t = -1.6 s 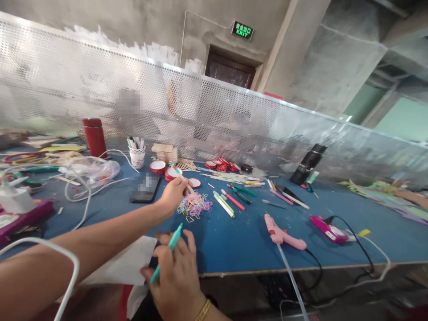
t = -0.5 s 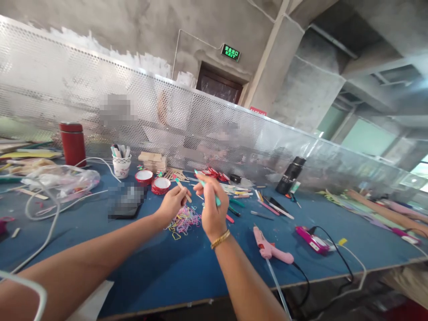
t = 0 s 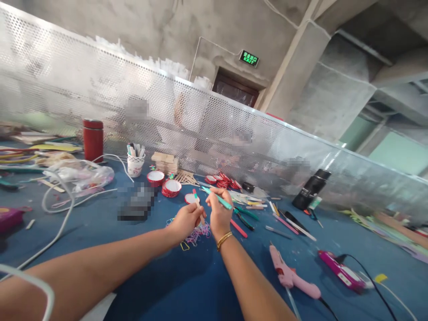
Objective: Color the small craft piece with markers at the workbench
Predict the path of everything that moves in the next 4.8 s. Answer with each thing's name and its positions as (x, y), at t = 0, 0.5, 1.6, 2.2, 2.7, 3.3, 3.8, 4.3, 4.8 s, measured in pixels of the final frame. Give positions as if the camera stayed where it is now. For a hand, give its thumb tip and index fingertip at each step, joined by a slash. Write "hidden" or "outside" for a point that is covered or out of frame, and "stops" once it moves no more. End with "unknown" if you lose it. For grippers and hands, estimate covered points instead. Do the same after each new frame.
teal marker: (217, 198) (213, 197) (211, 198) (208, 198) (212, 198) (212, 198) (208, 199) (211, 198) (208, 200)

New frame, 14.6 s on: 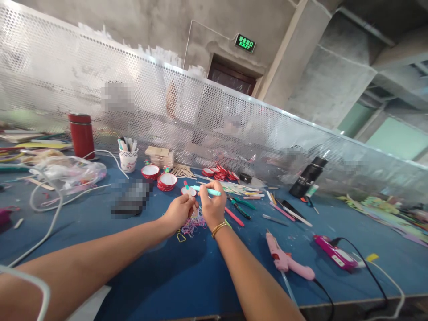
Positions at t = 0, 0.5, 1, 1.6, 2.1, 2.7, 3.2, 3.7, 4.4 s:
teal marker: (206, 191) (203, 192) (207, 190) (207, 190) (203, 191) (203, 191) (206, 190) (206, 190) (216, 185)
right hand: (203, 185)/(204, 192) (201, 186)/(204, 191) (203, 185)/(204, 191) (203, 185)/(204, 191) (201, 186)/(203, 191) (202, 186)/(203, 191) (203, 186)/(204, 191) (202, 186)/(204, 191) (214, 180)/(213, 184)

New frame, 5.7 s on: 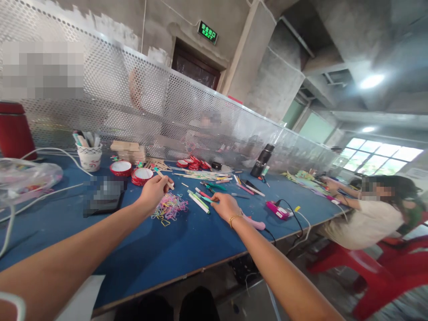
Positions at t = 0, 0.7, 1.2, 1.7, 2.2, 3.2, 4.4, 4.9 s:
wooden craft stick with colored tip: (164, 178) (164, 179) (165, 178) (165, 179) (165, 178) (172, 186) stops
light green marker: (200, 201) (200, 201) (200, 201) (200, 201) (196, 196) (194, 171) (191, 180) (193, 180)
left hand: (170, 177)/(173, 182) (171, 176)/(173, 182) (171, 176)/(173, 182) (170, 177)/(174, 182) (170, 176)/(173, 182) (183, 188)/(181, 197) (186, 192)/(184, 199) (186, 190)/(182, 198)
right hand: (213, 203)/(211, 201) (205, 197)/(206, 197) (200, 189)/(192, 190) (200, 193)/(200, 195) (201, 197)/(201, 196) (190, 174)/(188, 176) (182, 187)/(184, 192) (183, 185)/(185, 191)

